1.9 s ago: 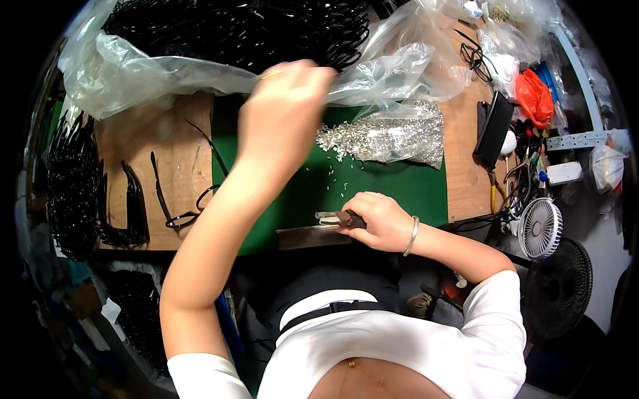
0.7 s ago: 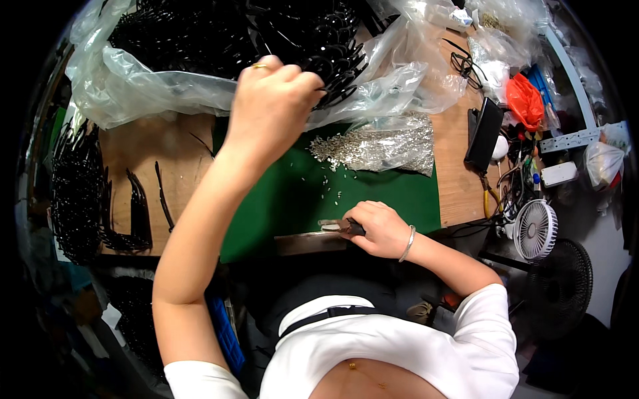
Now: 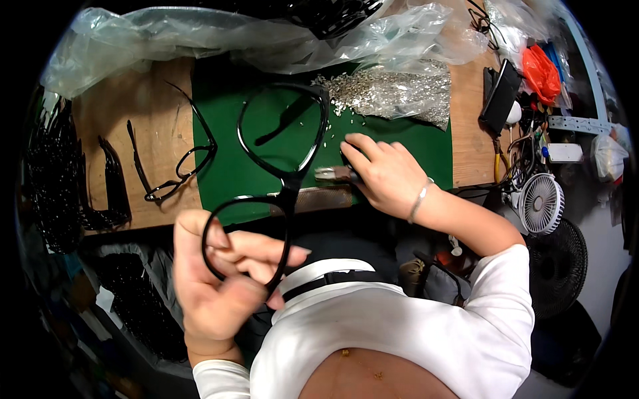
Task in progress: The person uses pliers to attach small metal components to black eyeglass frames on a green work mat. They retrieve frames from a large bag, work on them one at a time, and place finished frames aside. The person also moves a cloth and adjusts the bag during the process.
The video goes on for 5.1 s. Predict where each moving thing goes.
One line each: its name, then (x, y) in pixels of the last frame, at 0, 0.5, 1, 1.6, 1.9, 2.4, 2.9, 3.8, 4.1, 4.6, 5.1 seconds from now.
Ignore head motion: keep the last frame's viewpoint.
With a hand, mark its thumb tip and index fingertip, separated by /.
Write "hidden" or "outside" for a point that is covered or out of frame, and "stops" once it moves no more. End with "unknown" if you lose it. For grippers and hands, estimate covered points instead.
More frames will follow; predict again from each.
pliers with dark handles: (345, 175) (321, 128) (362, 139) (360, 130) (358, 138) (373, 157) (365, 174) (359, 229) (369, 193) (348, 148) (361, 172)
black eyeglass frame: (290, 188) (290, 175) (289, 159) (267, 164) (277, 153) (294, 138) (296, 139) (298, 153) (295, 146) (307, 203) (334, 224)
left hand: (259, 255)/(221, 224) (332, 261)/(244, 182) (333, 233)/(259, 174) (323, 233)/(236, 183) (333, 222)/(246, 171) (348, 206)/(274, 151) (344, 219)/(265, 157) (346, 250)/(266, 158) (339, 234)/(270, 150) (328, 261)/(279, 194) (330, 232)/(316, 194)
right hand: (363, 176)/(353, 151) (337, 141)/(339, 129) (368, 152)/(368, 139) (368, 148)/(368, 140) (363, 152)/(366, 143) (350, 193)/(352, 191) (338, 210)/(338, 204) (350, 253)/(378, 237) (362, 229)/(369, 211) (354, 162)/(357, 151) (333, 192)/(338, 182)

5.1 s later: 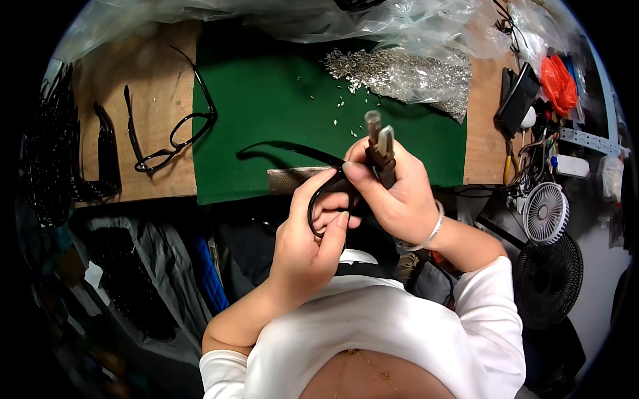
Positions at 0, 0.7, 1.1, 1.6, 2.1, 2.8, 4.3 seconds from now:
pliers with dark handles: (380, 155) (380, 143) (376, 204) (365, 215) (361, 177) (346, 170) (362, 124)
black eyeglass frame: (344, 207) (352, 228) (334, 251) (291, 275) (223, 184) (169, 159) (169, 159)
bunch of black eyeglass frames: hidden hidden hidden hidden outside outside (336, 2)
left hand: (339, 216)/(327, 172) (346, 233)/(329, 176) (324, 262)/(323, 212) (315, 258)/(325, 229) (247, 181)/(246, 155) (376, 0)/outside (325, 257)/(225, 164)
right hand: (348, 172)/(354, 163) (352, 171)/(347, 169) (364, 222)/(369, 206) (364, 215)/(373, 198) (354, 189)/(360, 167) (349, 179)/(354, 167) (373, 139)/(375, 129)

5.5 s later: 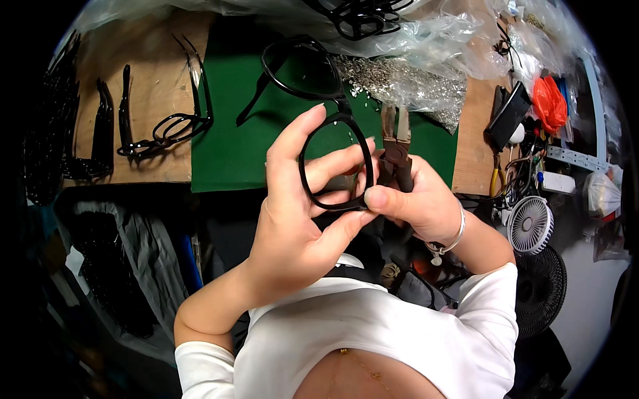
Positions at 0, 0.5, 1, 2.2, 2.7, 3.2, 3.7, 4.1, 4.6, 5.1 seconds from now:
pliers with dark handles: (396, 155) (375, 221) (355, 210) (377, 160) (380, 139) (366, 201) (348, 215) (349, 215) (366, 163) (361, 173)
black eyeglass frame: (342, 105) (315, 110) (324, 114) (336, 215) (340, 227) (320, 250) (301, 265) (275, 264) (232, 184) (181, 111)
left hand: (369, 211)/(308, 113) (346, 239)/(266, 115) (358, 220)/(287, 114) (333, 217)/(316, 174) (335, 225)/(323, 175) (312, 253)/(312, 208) (308, 259)/(313, 220) (310, 247)/(317, 216) (265, 177)/(265, 145) (205, 105)/(198, 69)
right hand: (368, 192)/(364, 194) (364, 247)/(358, 230) (347, 233)/(373, 216) (346, 172)/(350, 170) (350, 170)/(348, 176) (353, 223)/(359, 208) (353, 224)/(357, 205) (350, 217)/(364, 200) (352, 179)/(360, 165) (351, 186)/(359, 170)

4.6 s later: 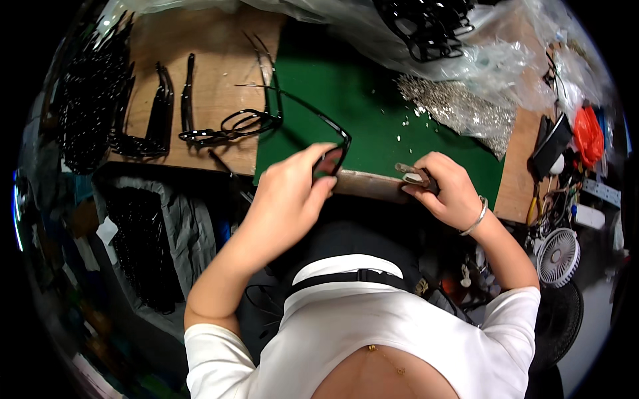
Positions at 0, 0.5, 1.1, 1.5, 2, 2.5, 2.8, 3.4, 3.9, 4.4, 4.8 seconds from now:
pliers with dark handles: (423, 179) (419, 188) (420, 195) (440, 168) (414, 145) (435, 151) (471, 188) (450, 173) (410, 226) (423, 192) (400, 127)
black eyeglass frame: (302, 182) (256, 105) (254, 126) stops
black eyeglass frame: hidden hidden (400, 69) (324, 114) (352, 171) (388, 143) (406, 121) (407, 116) (391, 125) (385, 119) (359, 188)
left hand: (334, 180)/(336, 150) (279, 103)/(277, 67) (387, 63)/(374, 40) (282, 89)/(279, 72) (360, 246)/(317, 183) (401, 227)/(347, 134) (427, 204)/(390, 128) (418, 216)/(365, 116) (406, 238)/(346, 118) (402, 217)/(364, 117) (358, 257)/(337, 178)
right hand: (409, 192)/(418, 180) (409, 198)/(417, 185) (416, 207)/(421, 195) (432, 177)/(436, 169) (419, 160)/(423, 151) (426, 169)/(430, 160) (437, 195)/(443, 189) (429, 208)/(423, 206) (408, 250)/(417, 240) (417, 222)/(420, 208) (411, 146)/(416, 139)

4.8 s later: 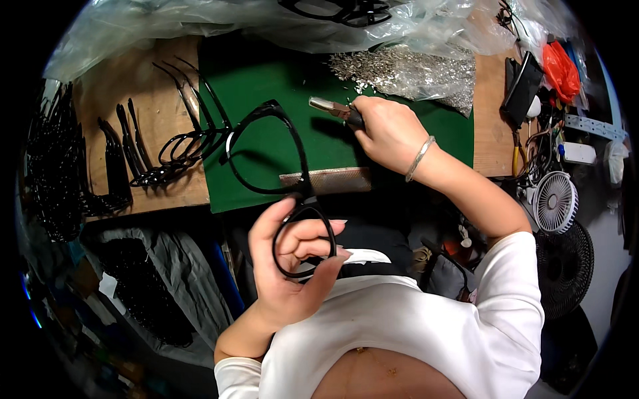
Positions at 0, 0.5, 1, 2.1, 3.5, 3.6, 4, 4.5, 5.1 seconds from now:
pliers with dark handles: (343, 112) (336, 113) (384, 150) (365, 212) (345, 174) (354, 179) (366, 180) (357, 153) (353, 109)
black eyeglass frame: (306, 196) (339, 213) (352, 211) (329, 265) (187, 150) (184, 146) (187, 149) (191, 153) (196, 158)
black eyeglass frame: hidden hidden hidden hidden hidden hidden (305, 2) (265, 269) (297, 172)
left hand: (326, 264)/(276, 194) (327, 216)/(329, 205) (350, 214)/(327, 172) (321, 271)/(322, 227) (195, 147)/(193, 114) (196, 147)/(192, 112) (299, 1)/outside (169, 154)/(171, 139) (322, 247)/(246, 179)
right hand: (360, 129)/(365, 120) (348, 128)/(357, 120) (350, 163)/(354, 164) (365, 230)/(366, 211) (349, 193)/(353, 173) (353, 191)/(356, 172) (365, 192)/(367, 177) (370, 155)/(362, 133) (366, 122)/(369, 114)

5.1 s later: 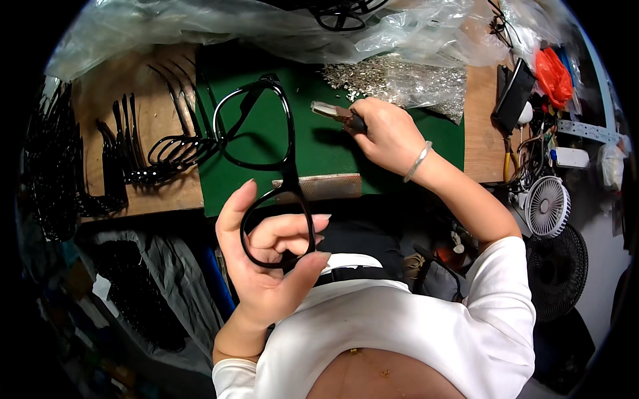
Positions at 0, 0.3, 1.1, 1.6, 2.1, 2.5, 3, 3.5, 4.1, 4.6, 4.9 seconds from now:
pliers with dark handles: (345, 117) (348, 118) (393, 156) (368, 230) (373, 188) (358, 119) (346, 119) (376, 158) (361, 149) (371, 213) (355, 218)
black eyeglass frame: (290, 178) (306, 157) (345, 116) (307, 137) (314, 126) (315, 199) (328, 217) (344, 214) (349, 245) (325, 259) (324, 265)
left hand: (313, 250)/(240, 183) (337, 249)/(247, 167) (370, 214)/(302, 130) (354, 247)/(259, 146) (351, 222)/(285, 131) (336, 256)/(288, 200) (319, 215)/(320, 209) (344, 220)/(321, 178) (342, 249)/(325, 190) (317, 263)/(315, 218) (319, 268)/(321, 225)
right hand: (357, 130)/(361, 121) (354, 136)/(359, 128) (369, 203)/(373, 203) (367, 259)/(376, 242) (369, 222)/(377, 200) (365, 138)/(366, 127) (357, 134)/(364, 126) (343, 172)/(346, 172) (345, 180)/(346, 193) (364, 229)/(367, 212) (355, 232)/(357, 213)

